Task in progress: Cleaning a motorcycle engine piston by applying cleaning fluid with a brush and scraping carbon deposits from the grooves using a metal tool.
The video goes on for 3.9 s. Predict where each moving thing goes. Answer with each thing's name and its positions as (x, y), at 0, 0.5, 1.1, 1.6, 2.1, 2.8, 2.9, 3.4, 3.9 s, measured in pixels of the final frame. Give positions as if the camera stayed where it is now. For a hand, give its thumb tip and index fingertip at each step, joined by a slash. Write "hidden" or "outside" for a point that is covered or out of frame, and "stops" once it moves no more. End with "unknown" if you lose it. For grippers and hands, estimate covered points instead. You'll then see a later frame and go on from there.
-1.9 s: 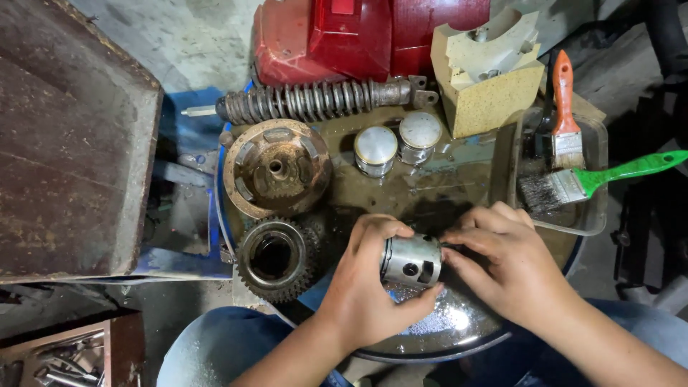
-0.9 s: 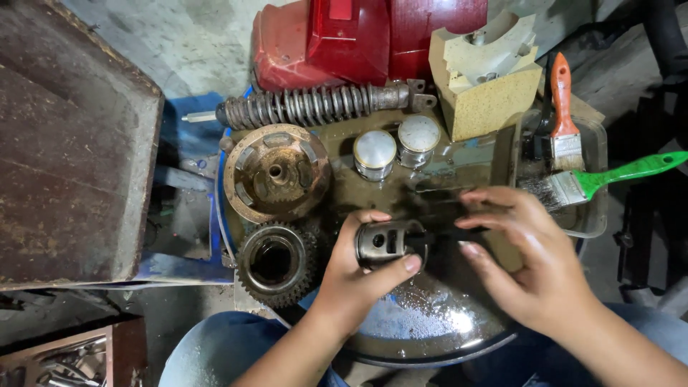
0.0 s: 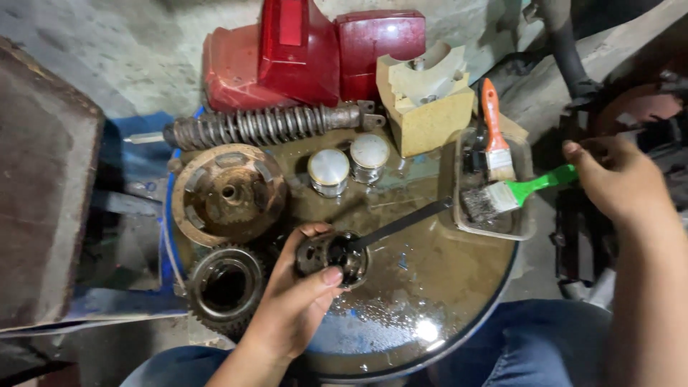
green-handled paintbrush: (525, 190) (525, 190) (525, 190) (525, 190) (525, 190) (536, 168) (537, 169) (537, 175) (540, 169)
clear plastic tray: (493, 185) (494, 184) (500, 179) (503, 165) stops
right hand: (570, 148)/(577, 152) (531, 155)/(532, 162) (540, 153)/(539, 153) (552, 140)/(549, 141) (552, 138)/(551, 141) (562, 129)/(559, 143) (563, 129)/(555, 143) (548, 147)/(545, 157) (561, 135)/(554, 161)

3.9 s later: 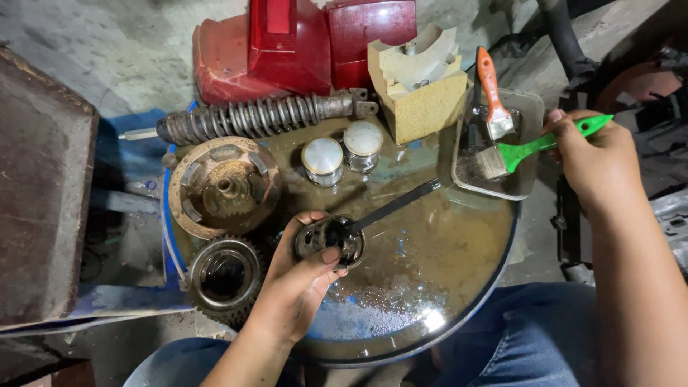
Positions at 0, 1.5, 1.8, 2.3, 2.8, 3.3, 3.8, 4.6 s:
thin black scrub brush: (391, 206) (436, 214) (441, 218) (453, 217) (547, 113) (544, 107) (522, 142) (499, 134)
green-handled paintbrush: (532, 148) (504, 154) stops
left hand: (332, 256)/(322, 221) (354, 257)/(328, 225) (355, 262)/(328, 224) (369, 271)/(340, 229) (362, 260)/(327, 226) (361, 260)/(328, 226) (363, 261)/(330, 227) (364, 261)/(333, 227)
right hand: (556, 115)/(549, 141) (472, 204)/(451, 210) (479, 211)/(462, 211) (486, 201)/(469, 208) (587, 100)/(575, 105) (578, 100)/(577, 102) (529, 153)/(531, 136) (523, 139)/(511, 132)

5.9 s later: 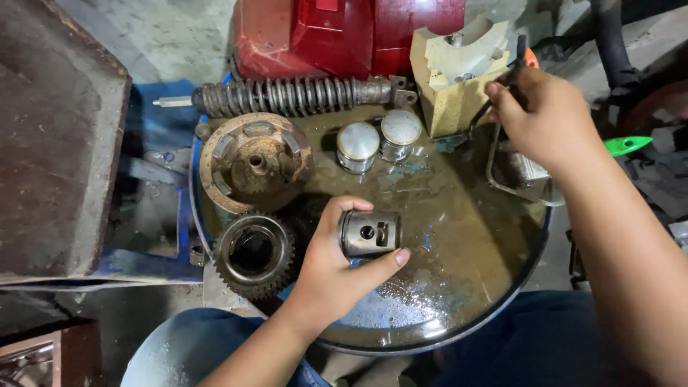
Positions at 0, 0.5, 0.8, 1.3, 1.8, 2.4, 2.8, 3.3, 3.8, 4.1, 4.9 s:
metal piston with side ports: (371, 233) (371, 234) (373, 232) (372, 232) (369, 233) (362, 226) (363, 225) (368, 235) (372, 239) (375, 245) (383, 247)
thin black scrub brush: (495, 99) (468, 95) stops
green-handled paintbrush: (608, 149) (608, 149) (608, 149) (576, 157) (579, 150) (553, 149) (482, 175) (481, 203) (488, 210) (493, 216) (510, 227)
left hand: (402, 253)/(370, 217) (405, 257)/(374, 215) (405, 254)/(374, 214) (403, 253)/(373, 216) (400, 254)/(368, 216) (384, 239)/(360, 209) (348, 216)/(350, 205) (354, 223)/(354, 215) (360, 224)/(360, 224) (364, 230)/(370, 227) (369, 234)/(378, 223)
right hand: (494, 88)/(501, 107) (483, 91)/(491, 88) (622, 105)/(619, 89) (623, 113)/(607, 130) (583, 125)/(571, 143) (614, 117)/(609, 127) (534, 156)/(506, 170) (539, 206)/(519, 192) (541, 222)/(508, 203) (551, 242)/(510, 208) (579, 244)/(534, 217)

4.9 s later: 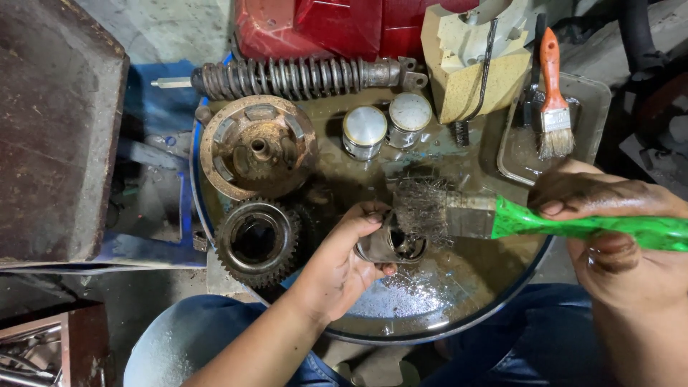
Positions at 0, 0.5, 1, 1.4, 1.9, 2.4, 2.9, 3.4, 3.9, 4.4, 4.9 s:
metal piston with side ports: (389, 238) (389, 238) (388, 235) (392, 241) (394, 249) (394, 253) (389, 233) (389, 232) (388, 245) (388, 254) (385, 250)
green-handled paintbrush: (540, 223) (533, 224) (552, 201) (567, 214) (564, 230) (565, 247) (552, 230) (539, 236) (544, 258) (548, 279) (547, 269)
left hand: (375, 224)/(385, 213) (377, 223)/(382, 218) (370, 222)/(383, 209) (379, 233)/(386, 214) (380, 245)/(387, 217) (379, 251)/(389, 220) (370, 222)/(381, 211) (370, 220)/(380, 208) (375, 244)/(387, 213) (375, 260)/(388, 220) (374, 254)/(382, 215)
right hand: (602, 239)/(552, 210) (574, 232)/(529, 214) (634, 210)/(583, 189) (678, 231)/(615, 202) (682, 268)/(606, 223) (687, 285)/(612, 244) (644, 277)/(576, 232) (601, 277)/(548, 232) (646, 301)/(563, 254) outside/(586, 280) (674, 307)/(579, 262)

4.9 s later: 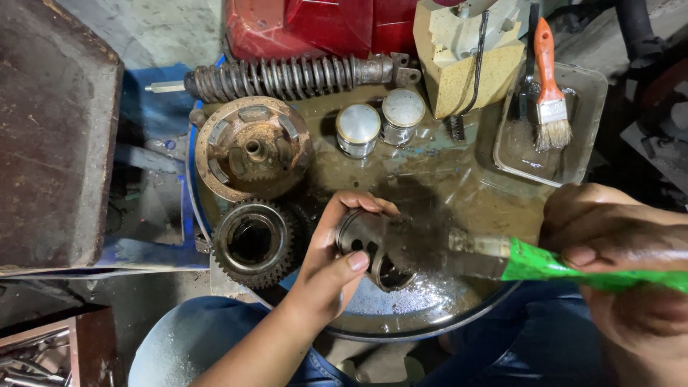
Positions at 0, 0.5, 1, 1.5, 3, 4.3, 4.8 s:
metal piston with side ports: (375, 248) (355, 220) (361, 222) (384, 221) (381, 211) (378, 215) (382, 227)
green-handled paintbrush: (537, 263) (493, 212) (453, 217) (463, 201) (452, 242) (453, 208) (469, 215)
left hand: (363, 252)/(372, 213) (347, 218)/(343, 200) (370, 224)/(357, 199) (402, 250)/(383, 191) (370, 232)/(377, 181) (374, 240)/(373, 186) (377, 249)/(386, 194)
right hand: (662, 299)/(570, 255) (508, 194)/(494, 202) (449, 205)/(446, 216) (471, 187)/(464, 195) (440, 254)/(433, 238) (456, 194)/(440, 201) (472, 213)/(453, 211)

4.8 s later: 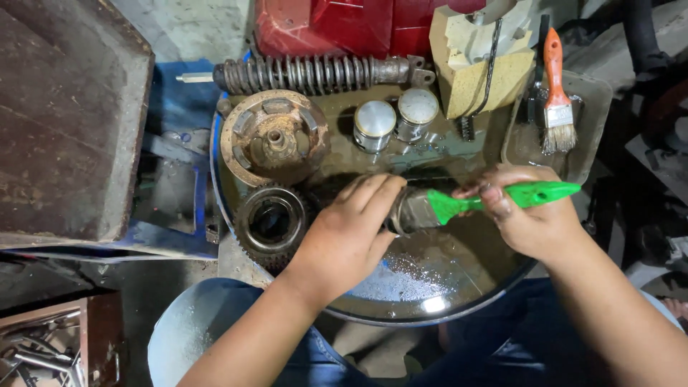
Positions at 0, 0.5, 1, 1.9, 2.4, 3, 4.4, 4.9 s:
metal piston with side ports: (394, 212) (397, 205) (399, 206) (396, 202) (398, 201) (396, 206) (396, 206) (384, 197)
green-handled paintbrush: (478, 201) (459, 197) (479, 226) (488, 191) (477, 190) (474, 183) (471, 197) (453, 186)
left hand: (389, 233)/(400, 180) (390, 229)/(391, 177) (406, 235)/(392, 181) (396, 227)/(383, 179) (383, 221)/(387, 174) (405, 232)/(394, 178) (390, 230)/(389, 180) (396, 218)/(372, 169)
right hand: (481, 198)/(462, 198) (459, 181)/(441, 190) (466, 231)/(463, 230) (495, 167)/(475, 182) (475, 174)/(462, 181) (494, 152)/(473, 175) (466, 179)/(452, 191) (475, 156)/(453, 175)

